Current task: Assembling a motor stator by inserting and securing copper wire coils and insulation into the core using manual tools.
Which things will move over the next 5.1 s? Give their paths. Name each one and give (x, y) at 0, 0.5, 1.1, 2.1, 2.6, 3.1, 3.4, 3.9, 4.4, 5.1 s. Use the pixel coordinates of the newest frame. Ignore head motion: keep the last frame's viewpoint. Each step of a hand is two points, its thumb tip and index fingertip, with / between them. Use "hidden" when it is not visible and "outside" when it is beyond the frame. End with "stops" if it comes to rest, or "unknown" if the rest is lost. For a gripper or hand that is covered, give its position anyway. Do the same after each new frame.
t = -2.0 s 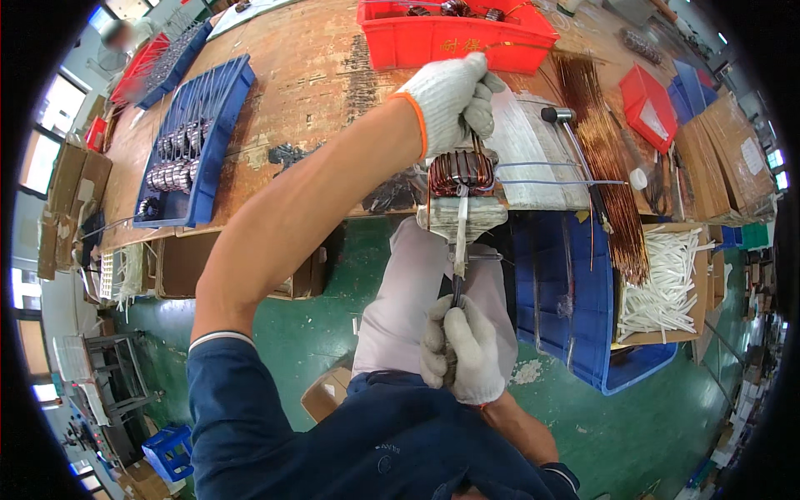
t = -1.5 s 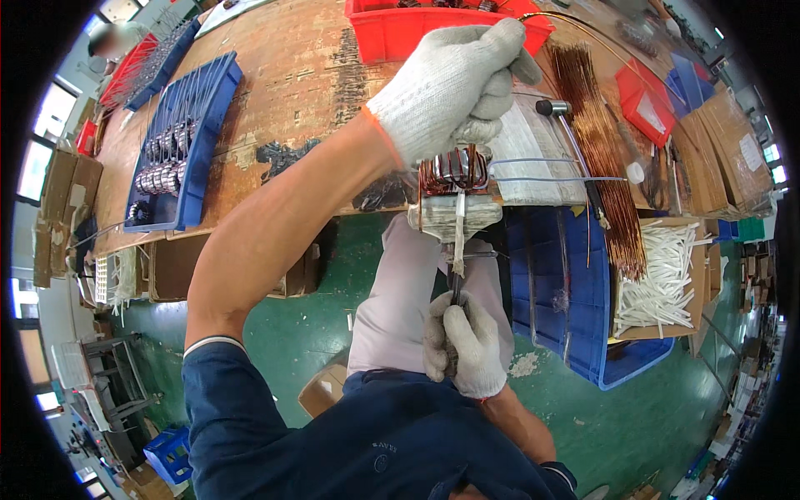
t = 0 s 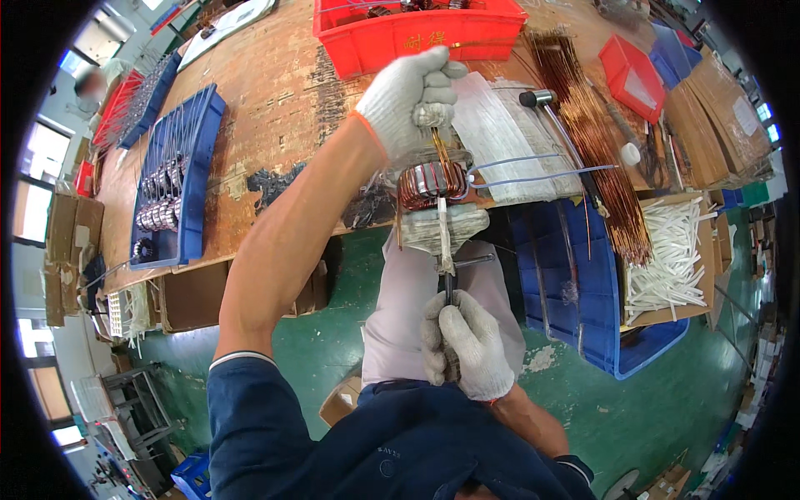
copper-wound ring core with blue leads: (432, 185) (432, 185) (432, 185) (432, 185) (432, 185) (432, 185) (430, 182) (439, 182) (445, 182) (454, 180)
tape-wrapped hook tool: (448, 275) (431, 235) (454, 296) (433, 247) (486, 412) (487, 265) (499, 265) (564, 193) (497, 227) (472, 257)
copper wire strands: (439, 142) (428, 153) (481, 68) (456, 230) (486, 263) (450, 275) (449, 273) (521, 221) (490, 250) (494, 262)
metal vise handle: (472, 261) (472, 261) (472, 261) (472, 261) (472, 261) (472, 261) (472, 261) (472, 261) (403, 269) (431, 270)
left hand: (442, 48)/(457, 70) (427, 67)/(438, 87) (462, 67)/(463, 92) (466, 71)/(441, 89) (466, 159)/(458, 133) (434, 153)/(444, 150) (434, 154)/(433, 155) (432, 214)/(447, 161) (437, 218)/(443, 165) (479, 216)/(448, 164)
right hand: (445, 310)/(429, 312) (435, 254)/(404, 263) (459, 342)/(452, 358) (420, 297)/(419, 286) (496, 440)/(493, 446) (449, 290)/(440, 286) (460, 298)/(446, 284) (540, 218)/(538, 242) (451, 257)/(445, 242) (419, 272)/(419, 262)

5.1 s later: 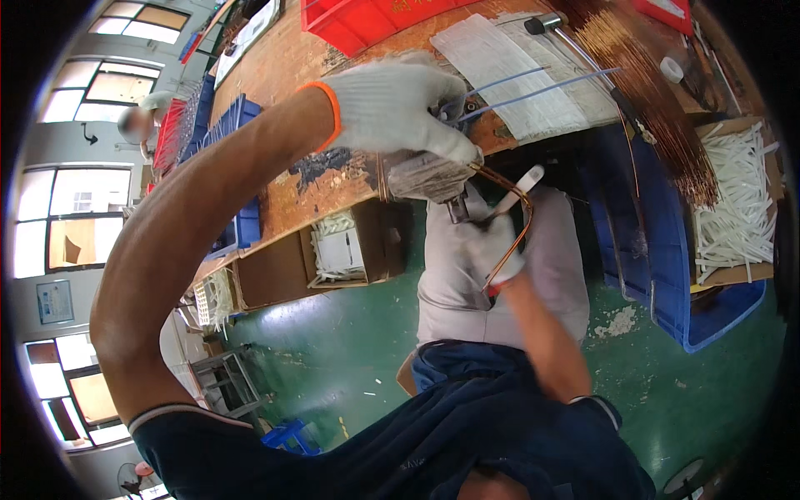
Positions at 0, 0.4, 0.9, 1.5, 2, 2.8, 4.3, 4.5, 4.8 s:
copper-wound ring core with blue leads: (431, 122) (343, 112) (410, 130) stops
tape-wrapped hook tool: (506, 204) (603, 163) (511, 227) (506, 223) (502, 221) (579, 189) (485, 234) (482, 216) (466, 185)
copper wire strands: (522, 206) (456, 222) (358, 248) (346, 266) (363, 271) (368, 231) (402, 94) (416, 91) (434, 90)
metal vise handle: (468, 222) (494, 208) (494, 196) (411, 225) (452, 221) (417, 227) stops
left hand: (468, 154)/(440, 109) (330, 73)/(342, 54) (388, 139)/(398, 104) (392, 149)/(401, 106) (416, 220)/(406, 185) (354, 216)/(358, 198) outside/(391, 14) outside/(406, 22) outside/(437, 22)
right hand: (451, 226)/(450, 215) (545, 165)/(522, 165) (464, 238)/(459, 238) (410, 279)/(394, 265) (475, 222)/(464, 229) (530, 209)/(517, 217) (479, 291)/(481, 253) (479, 266)/(479, 242) (467, 229)/(463, 218)

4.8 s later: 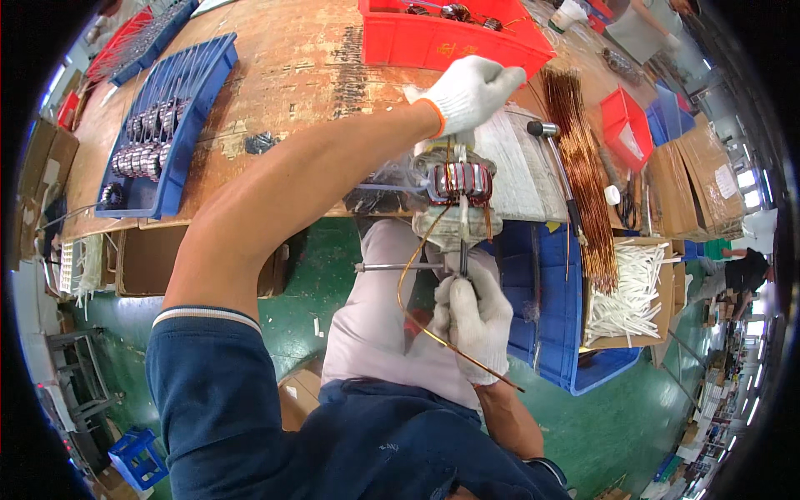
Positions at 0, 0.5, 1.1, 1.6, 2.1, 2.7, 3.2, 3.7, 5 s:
tape-wrapped hook tool: (464, 242) (476, 249) (488, 388) (461, 333) (457, 229) (467, 262) (459, 271) (535, 381) (454, 246)
copper wire strands: (449, 145) (455, 155) (415, 316) (412, 135) (440, 151) (441, 180) (458, 219) (446, 213) (436, 214)
left hand: (524, 73)/(494, 97) (528, 90)/(507, 111) (510, 119)/(493, 124) (451, 4)/(441, 50) (543, 104)/(513, 127) (488, 99)/(460, 98) (510, 102)/(493, 114) (501, 108)/(482, 114) (438, 227)/(436, 239)
right hand: (458, 281)/(446, 269) (470, 295)/(476, 275) (481, 432)/(477, 425) (457, 375)/(451, 369) (447, 271)/(441, 263) (458, 330)/(463, 314) (442, 318)/(450, 314) (499, 414)/(499, 403) (458, 268)/(472, 255)

